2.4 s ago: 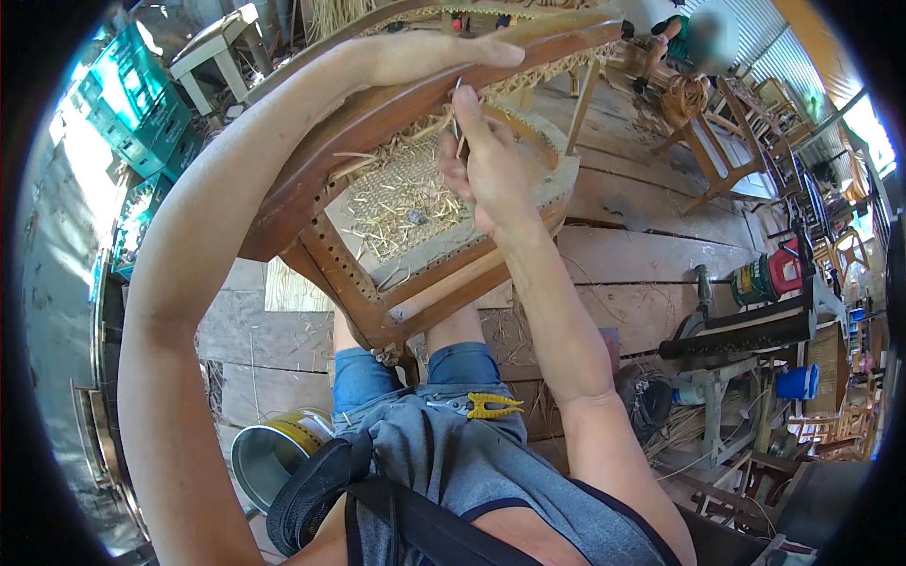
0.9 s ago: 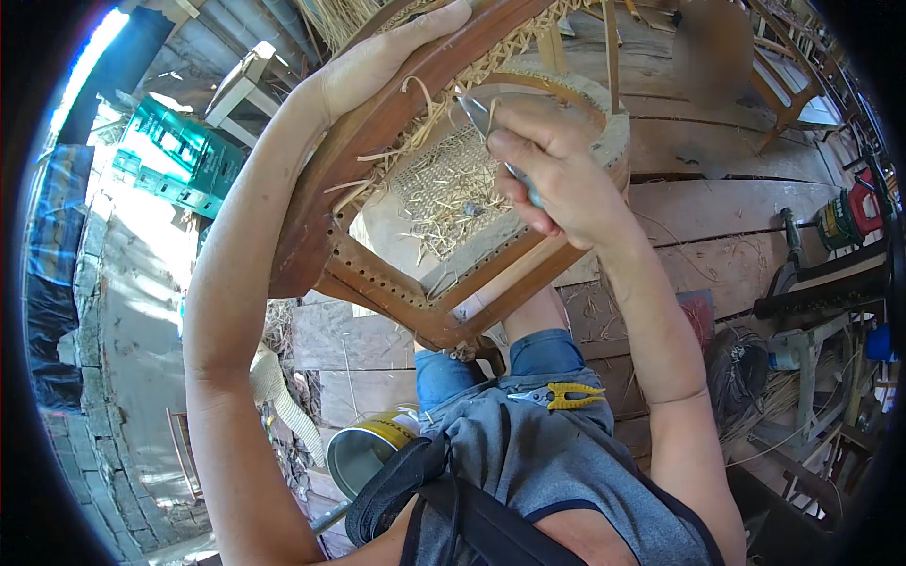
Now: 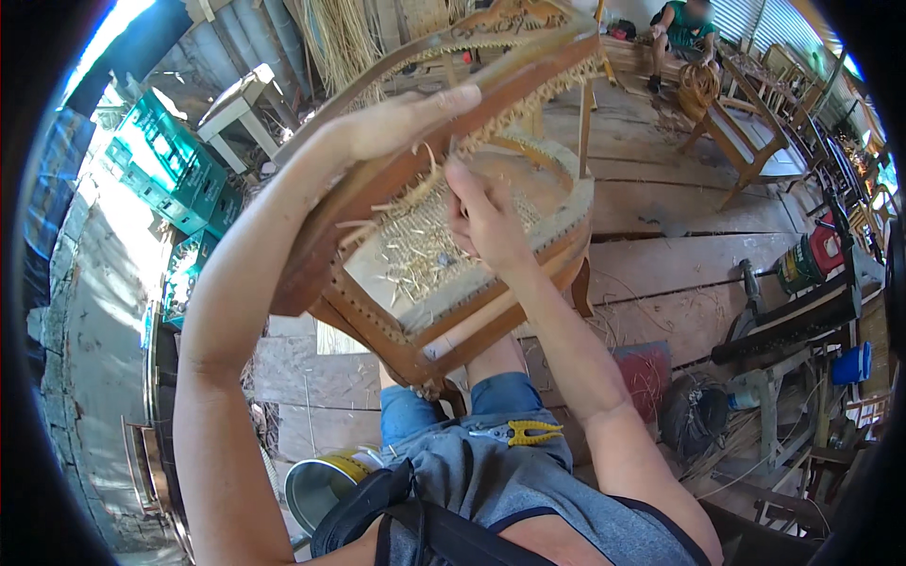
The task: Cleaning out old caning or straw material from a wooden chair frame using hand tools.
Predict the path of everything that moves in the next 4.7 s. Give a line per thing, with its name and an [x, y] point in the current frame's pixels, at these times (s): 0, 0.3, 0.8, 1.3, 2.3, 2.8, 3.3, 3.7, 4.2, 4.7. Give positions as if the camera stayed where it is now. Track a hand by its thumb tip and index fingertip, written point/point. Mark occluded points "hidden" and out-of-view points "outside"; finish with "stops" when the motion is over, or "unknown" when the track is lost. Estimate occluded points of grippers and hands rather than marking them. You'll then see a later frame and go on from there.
small metal knife with pale blue handle: [456, 167] [388, 213] [487, 177] [472, 168] [468, 168] [527, 150] [496, 164] [488, 153] [498, 164] [498, 149]
left hand: [477, 101]/[446, 103] [482, 103]/[455, 122] [470, 94]/[451, 105] [461, 84]/[450, 103] [466, 89]/[452, 97] [477, 96]/[453, 97] [467, 92]/[454, 104] [477, 91]/[457, 106] [476, 88]/[463, 96] [474, 94]/[459, 95]
right hand: [454, 159]/[456, 205] [415, 206]/[426, 203] [490, 195]/[484, 190] [481, 186]/[475, 186] [449, 160]/[453, 169] [527, 142]/[502, 177] [498, 172]/[486, 172] [483, 147]/[478, 168] [499, 174]/[496, 182] [487, 154]/[495, 169]

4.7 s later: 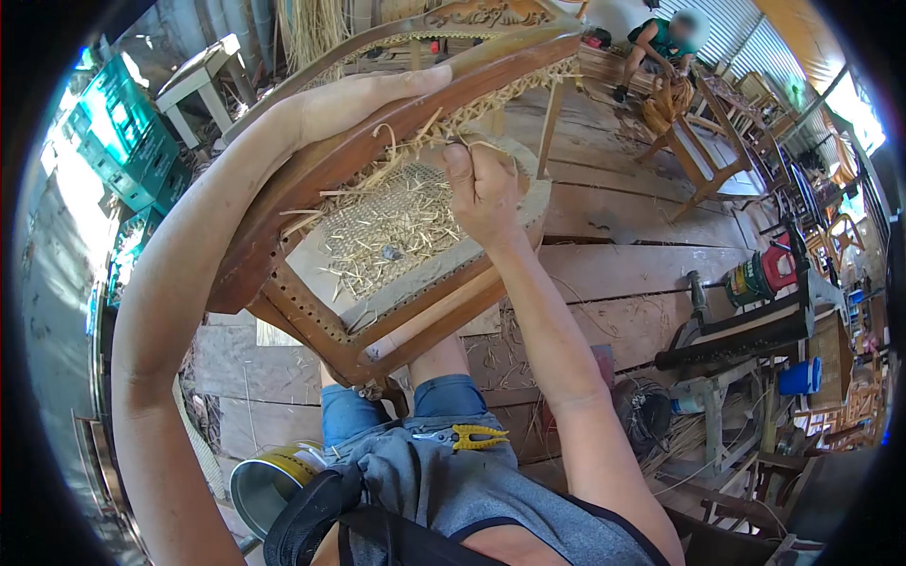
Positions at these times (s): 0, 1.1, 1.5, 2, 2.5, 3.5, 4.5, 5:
small metal knife with pale blue handle: [459, 144] [453, 146] [458, 149] [455, 142] [459, 133] [472, 130] [508, 190] [494, 155]
left hand: [442, 83]/[424, 83] [453, 80]/[431, 101] [446, 79]/[427, 94] [455, 67]/[438, 100] [451, 71]/[435, 85] [444, 66]/[432, 86] [431, 44]/[413, 59] [436, 57]/[420, 73]
right hand: [446, 148]/[453, 165] [461, 122]/[440, 156] [448, 150]/[442, 171] [470, 124]/[456, 176] [456, 139]/[452, 166] [442, 150]/[464, 169] [472, 154]/[458, 158] [463, 139]/[463, 172]

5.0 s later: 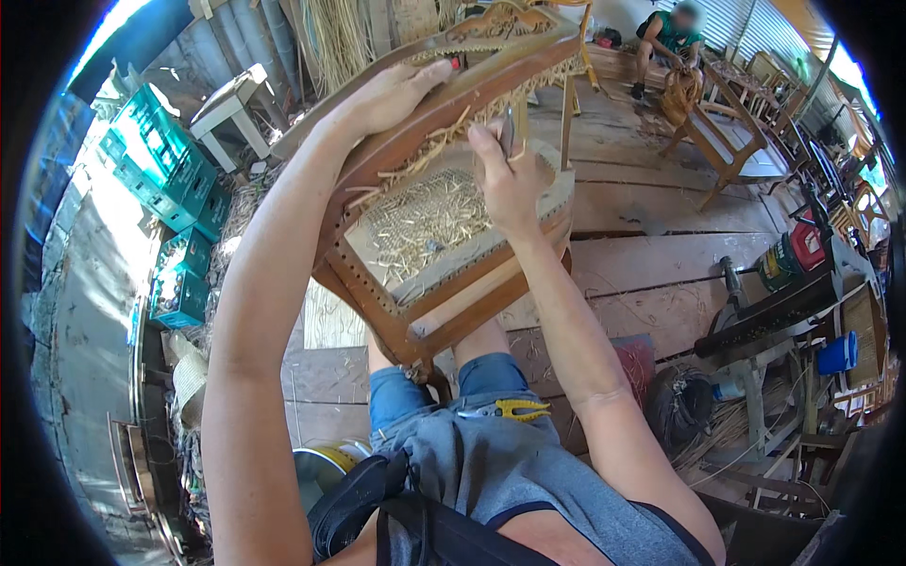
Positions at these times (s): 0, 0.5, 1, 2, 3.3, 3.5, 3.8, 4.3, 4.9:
small metal knife with pale blue handle: [507, 139] [548, 185] [421, 175] [405, 204] [417, 222] [414, 212] [423, 220] [481, 213] [466, 210]
short strip of old cane: hidden hidden [453, 190] [432, 230] [448, 243] [446, 236] [446, 250] [505, 234] [486, 221]
left hand: [451, 66]/[441, 82] [421, 87]/[414, 105] [343, 178]/[359, 171] [322, 194]/[347, 182] [355, 216]/[353, 189] [360, 218]/[355, 189] [364, 204]/[365, 179] [362, 191]/[365, 170] [377, 232]/[381, 215]
right hand: [480, 128]/[483, 155] [512, 170]/[503, 176] [393, 181]/[398, 177] [375, 212]/[384, 205] [383, 216]/[387, 198] [387, 207]/[391, 194] [388, 217]/[391, 200] [447, 213]/[440, 213] [439, 211]/[440, 214]

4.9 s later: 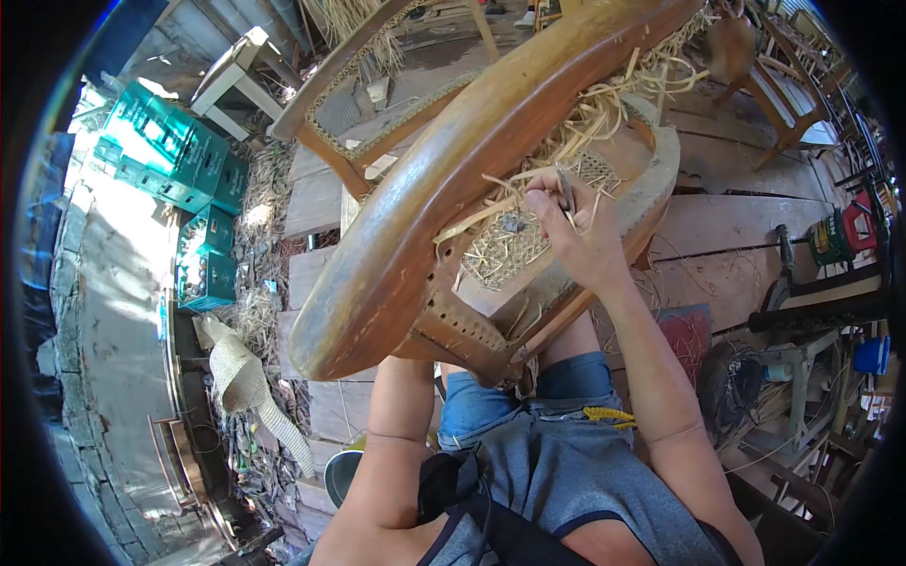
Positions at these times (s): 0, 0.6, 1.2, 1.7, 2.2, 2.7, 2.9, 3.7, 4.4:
small metal knife with pale blue handle: [566, 194] [571, 265] [515, 209] [542, 196] [545, 194] [532, 188] [559, 210] [565, 169] [584, 200]
short strip of old cane: [595, 211] [603, 285] [558, 252] [574, 239] [585, 234] [570, 230] [591, 253] [602, 230] [612, 236]
left hand: [447, 229]/[449, 202] [371, 220]/[381, 191] [401, 182]/[410, 161] [394, 156]/[424, 142] [424, 144]/[438, 133] [393, 151]/[419, 137] [392, 178]/[416, 140] [403, 184]/[434, 148] [445, 143]/[472, 116]
right hand: [531, 196]/[529, 197] [516, 241]/[515, 228] [472, 213]/[479, 202] [486, 206]/[492, 191] [495, 201]/[496, 181] [491, 201]/[501, 182] [501, 202]/[510, 181] [501, 184]/[511, 176] [514, 215]/[512, 213]

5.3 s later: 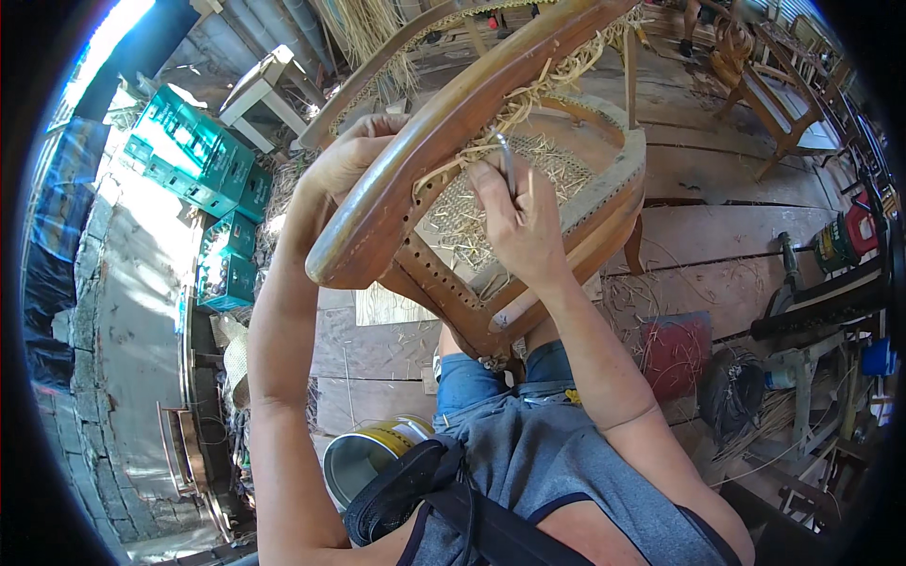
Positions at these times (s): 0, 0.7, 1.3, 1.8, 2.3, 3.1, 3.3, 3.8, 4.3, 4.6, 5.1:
small metal knife with pale blue handle: [508, 167] [483, 197] [468, 169] [450, 177] [499, 204] [504, 226] [491, 228] [537, 251] hidden hidden hidden
short strip of old cane: [532, 191] [536, 228] [482, 185] [467, 201] [526, 217] [535, 242] [520, 240] [572, 223] [514, 190] [476, 171] [491, 188]
left hand: [413, 134]/[430, 130] [391, 136]/[401, 133] [417, 148]/[421, 115] [385, 160]/[408, 148] [389, 195]/[401, 158] [390, 172]/[413, 156] [372, 161]/[410, 152] [392, 148]/[391, 132] [444, 174]/[441, 149] [462, 152]/[444, 147] [479, 178]/[463, 169]
right hand: [473, 170]/[477, 191] [480, 210]/[471, 200] [445, 176]/[477, 182] [441, 184]/[465, 180] [459, 182]/[461, 170] [460, 206]/[457, 173] [463, 198]/[454, 160] [527, 190]/[513, 205] [491, 170]/[528, 161] [479, 167]/[504, 156] [481, 186]/[497, 186]

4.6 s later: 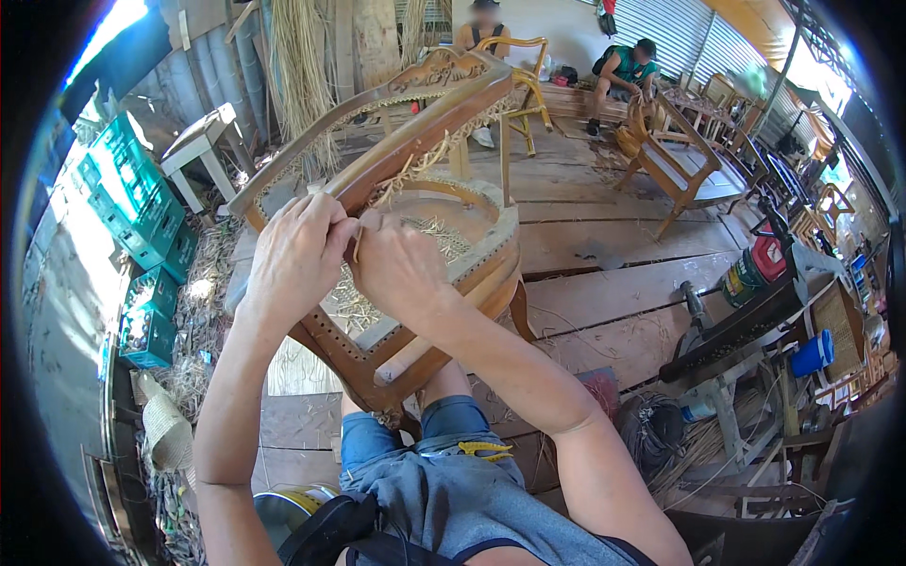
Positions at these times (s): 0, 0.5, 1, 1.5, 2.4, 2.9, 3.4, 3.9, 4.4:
small metal knife with pale blue handle: hidden hidden [357, 258] [368, 262] [379, 241] [308, 189] [310, 225] [315, 230] [303, 217]
short strip of old cane: [357, 245] [368, 259] [389, 244] [400, 251] [398, 246] [348, 233] [307, 222] [314, 221] [309, 208]
left hand: [343, 229]/[330, 224] [354, 249]/[341, 241] [334, 250]/[348, 222] [334, 245]/[338, 224] [311, 243]/[329, 226] [309, 248]/[311, 242] [319, 236]/[312, 226] [333, 240]/[326, 227] [333, 244]/[324, 221]
right hand: [358, 241]/[379, 233] [358, 257]/[374, 258] [356, 228]/[368, 281] [367, 231]/[371, 279] [358, 248]/[365, 233] [323, 199]/[348, 180] [332, 230]/[342, 232] [333, 221]/[345, 219] [327, 214]/[338, 211]

